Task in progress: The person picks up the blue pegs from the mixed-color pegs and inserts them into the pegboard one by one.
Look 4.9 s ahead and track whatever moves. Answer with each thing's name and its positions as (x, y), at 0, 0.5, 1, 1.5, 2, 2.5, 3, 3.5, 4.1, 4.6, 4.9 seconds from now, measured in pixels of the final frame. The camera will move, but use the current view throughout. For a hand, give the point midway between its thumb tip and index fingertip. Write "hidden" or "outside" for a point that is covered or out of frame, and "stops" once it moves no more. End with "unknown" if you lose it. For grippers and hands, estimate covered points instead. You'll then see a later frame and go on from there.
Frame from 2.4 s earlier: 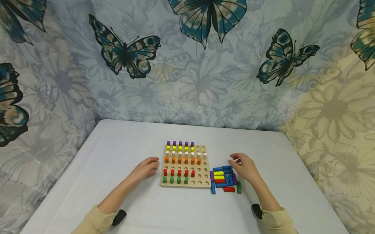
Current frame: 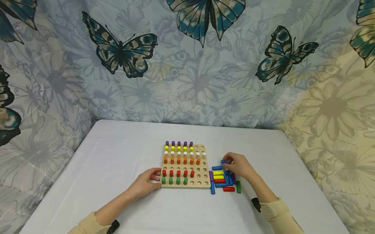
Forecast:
blue peg: (225, 162) (219, 158) (211, 159) (201, 160) (186, 161) (173, 163) (166, 164) stops
right hand: (228, 164) (222, 160) (215, 161) (204, 161) (189, 161) (176, 164) (170, 165) (168, 166) (170, 165) (181, 164) (190, 161)

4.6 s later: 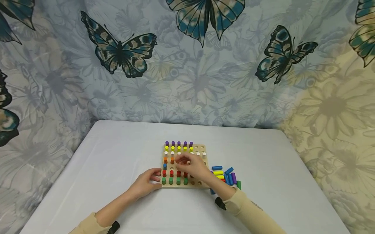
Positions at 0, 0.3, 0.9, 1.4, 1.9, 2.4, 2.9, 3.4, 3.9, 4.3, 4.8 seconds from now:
blue peg: (217, 168) (217, 168) (217, 168) (217, 168) (217, 168) (217, 168) (216, 167) (216, 167) (217, 167) (216, 165) (214, 160)
right hand: (180, 164) (190, 161) (211, 161) (225, 162) (226, 164) (221, 168) (219, 168) (219, 168) (219, 168) (220, 166) (219, 162)

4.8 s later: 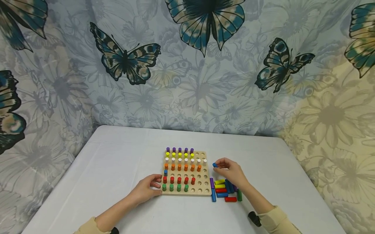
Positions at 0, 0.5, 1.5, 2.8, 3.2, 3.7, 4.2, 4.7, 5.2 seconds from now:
blue peg: (215, 165) (210, 165) (189, 165) (174, 171) stops
right hand: (220, 168) (214, 167) (193, 167) (178, 172) (177, 172) (176, 172) (177, 173) (180, 171) (191, 170)

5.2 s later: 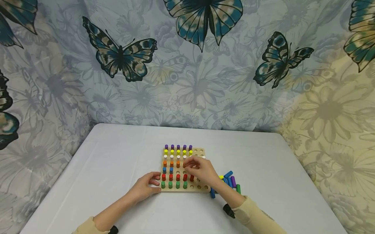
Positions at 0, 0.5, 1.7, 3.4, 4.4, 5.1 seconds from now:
blue peg: (229, 174) (229, 174) (228, 174) (225, 169) (214, 165) (201, 166)
right hand: (190, 167) (205, 168) (234, 174) (229, 172) (219, 168) (205, 167)

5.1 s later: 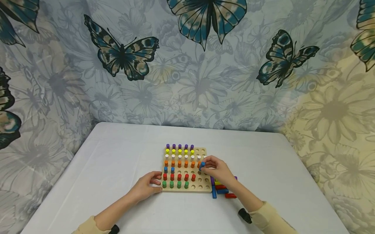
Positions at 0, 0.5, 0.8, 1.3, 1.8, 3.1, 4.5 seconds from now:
blue peg: (202, 166) (192, 167) (186, 168) (181, 169) stops
right hand: (207, 167) (196, 167) (191, 169) (186, 169) (184, 170) (190, 170) (225, 170)

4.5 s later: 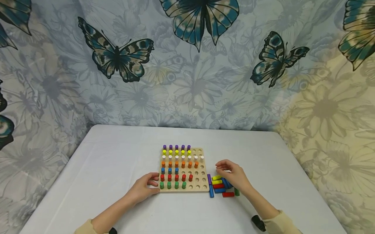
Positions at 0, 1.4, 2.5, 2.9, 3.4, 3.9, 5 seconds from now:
blue peg: (229, 184) (228, 180) (227, 180) (227, 180) (226, 180) (224, 178) (210, 172)
right hand: (221, 169) (231, 181) (231, 182) (231, 182) (232, 181) (230, 178) (216, 171)

